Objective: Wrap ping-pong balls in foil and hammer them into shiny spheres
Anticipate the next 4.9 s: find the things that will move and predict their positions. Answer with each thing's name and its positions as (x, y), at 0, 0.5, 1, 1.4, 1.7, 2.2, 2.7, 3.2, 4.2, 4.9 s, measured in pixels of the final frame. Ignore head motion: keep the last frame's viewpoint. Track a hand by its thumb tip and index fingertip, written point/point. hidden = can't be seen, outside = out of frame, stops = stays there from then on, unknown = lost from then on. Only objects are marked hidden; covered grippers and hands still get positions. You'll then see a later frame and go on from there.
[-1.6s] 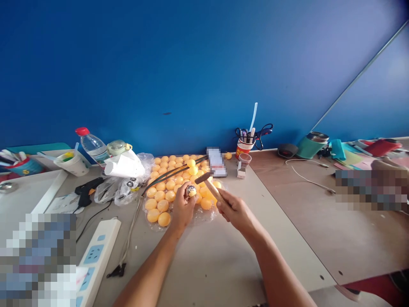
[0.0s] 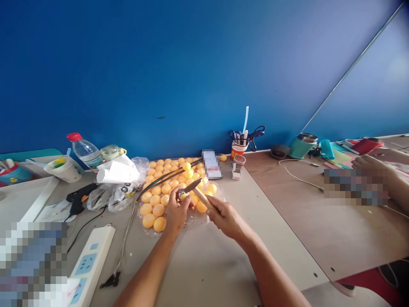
wooden-handled hammer: (213, 208) (213, 207) (210, 209) (214, 207) (215, 206) (212, 207) (214, 207) (217, 206) (232, 192) (232, 207)
left hand: (190, 194)/(183, 187) (191, 195)/(185, 189) (190, 196)/(185, 189) (191, 196)/(186, 190) (192, 196)/(186, 189) (192, 196)/(186, 188) (192, 196)/(186, 188) (190, 195)/(183, 186) (190, 194)/(190, 192) (183, 192)/(189, 197)
right hand: (210, 211)/(204, 211) (210, 210)/(207, 211) (209, 211)/(206, 211) (210, 209)/(204, 207) (211, 207)/(207, 207) (210, 209)/(207, 209) (209, 208)/(205, 209) (212, 206)/(207, 205) (229, 192)/(225, 192) (226, 201)/(223, 201)

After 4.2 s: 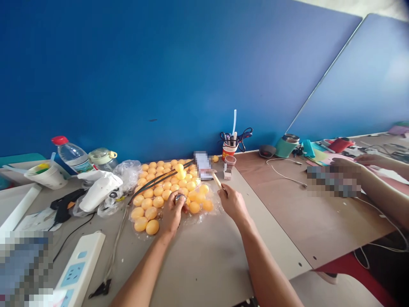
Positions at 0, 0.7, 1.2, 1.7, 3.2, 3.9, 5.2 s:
wooden-handled hammer: (224, 192) (224, 206) (223, 209) (223, 209) (223, 209) (222, 206) (209, 222)
smartphone with lit screen: (204, 165) (204, 165) (204, 165) (202, 166) (201, 153) stops
left hand: (183, 196)/(183, 194) (176, 193)/(182, 198) (174, 193)/(180, 197) (172, 192)/(179, 197) (180, 195)/(178, 189) (188, 200)/(182, 194) (183, 201)/(176, 190)
right hand: (221, 192)/(218, 192) (219, 201)/(216, 202) (209, 175)/(215, 172) (195, 164)/(207, 158) (193, 190)/(194, 175) (220, 203)/(217, 198) (200, 215)/(204, 219)

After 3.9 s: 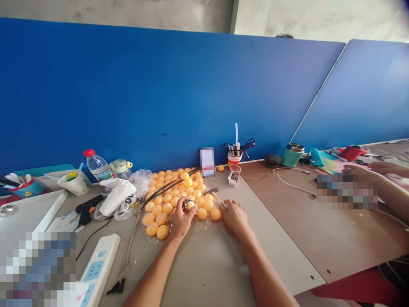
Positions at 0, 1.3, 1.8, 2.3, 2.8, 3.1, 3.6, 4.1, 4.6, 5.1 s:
foil-wrapped ping-pong ball: (189, 206) (185, 204) (186, 205) (184, 205) (184, 205) (183, 205) (183, 204) (181, 201) stops
wooden-handled hammer: (229, 213) (215, 227) (218, 225) (217, 228) (215, 228) (215, 228) (219, 225) (214, 227) stops
left hand: (195, 205)/(190, 199) (190, 206)/(184, 196) (191, 207)/(188, 198) (191, 206)/(186, 199) (191, 205)/(186, 198) (191, 205)/(186, 199) (172, 196)/(184, 195) (178, 199)/(178, 189) (177, 198)/(180, 191) (176, 196)/(181, 198)
right hand: (227, 210)/(223, 205) (207, 220)/(211, 223) (206, 215)/(207, 218) (204, 215)/(205, 219) (202, 217)/(204, 220) (201, 219)/(204, 221) (203, 214)/(205, 214) (200, 218)/(203, 219) (202, 214)/(203, 216) (201, 214)/(202, 215)

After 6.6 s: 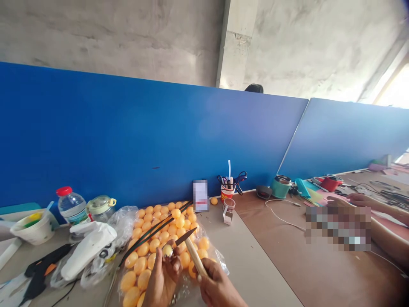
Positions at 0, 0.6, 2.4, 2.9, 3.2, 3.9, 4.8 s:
foil-wrapped ping-pong ball: (168, 251) (162, 251) (160, 246) (160, 248) (162, 247) hidden (163, 247)
wooden-handled hammer: (203, 273) (190, 271) (192, 270) (191, 271) (193, 268) (188, 272) (195, 273)
left hand: (165, 247)/(173, 244) (159, 244)/(159, 254) (158, 249)/(157, 234) (155, 247)/(159, 231) (161, 248)/(162, 230) unknown
right hand: (195, 278)/(196, 276) (188, 283)/(191, 280) (194, 280)/(198, 277) (190, 283)/(195, 280) (193, 282)/(197, 278) (191, 286)/(194, 281) (192, 278)/(197, 282)

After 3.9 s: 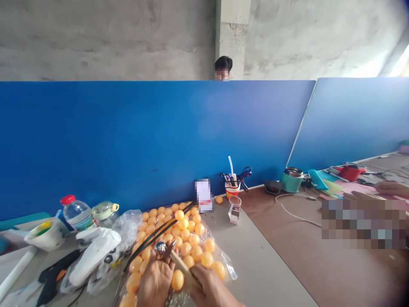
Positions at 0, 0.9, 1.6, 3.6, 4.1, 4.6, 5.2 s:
wooden-handled hammer: (191, 276) (198, 278) (205, 285) (201, 285) (201, 282) (200, 285) (200, 286)
right hand: (194, 292)/(197, 287) (194, 284)/(200, 287) (196, 279)/(201, 284) (195, 288)/(200, 287) (196, 285)/(202, 284) (195, 289)/(200, 288) (195, 290)/(201, 289)

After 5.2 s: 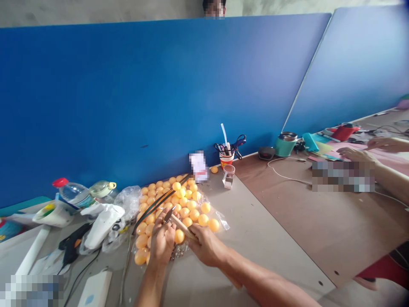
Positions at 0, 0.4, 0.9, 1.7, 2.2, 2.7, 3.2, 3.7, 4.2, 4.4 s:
wooden-handled hammer: (196, 240) (198, 239) (200, 238) (199, 236) (199, 236) (202, 233) (199, 235) (200, 237) (198, 240) (199, 237)
left hand: (169, 220)/(167, 207) (170, 220)/(165, 206) (169, 220)/(165, 208) (169, 220)/(163, 208) (169, 220)/(164, 208) (162, 216)/(165, 210) (154, 213)/(164, 207) (156, 216)/(161, 212) (160, 216)/(163, 208) (160, 215)/(164, 209)
right hand: (193, 243)/(197, 241) (193, 241)/(197, 240) (194, 238)/(198, 238) (193, 238)/(198, 237) (192, 239)/(197, 239) (196, 231)/(200, 233) (194, 237)/(199, 238) stops

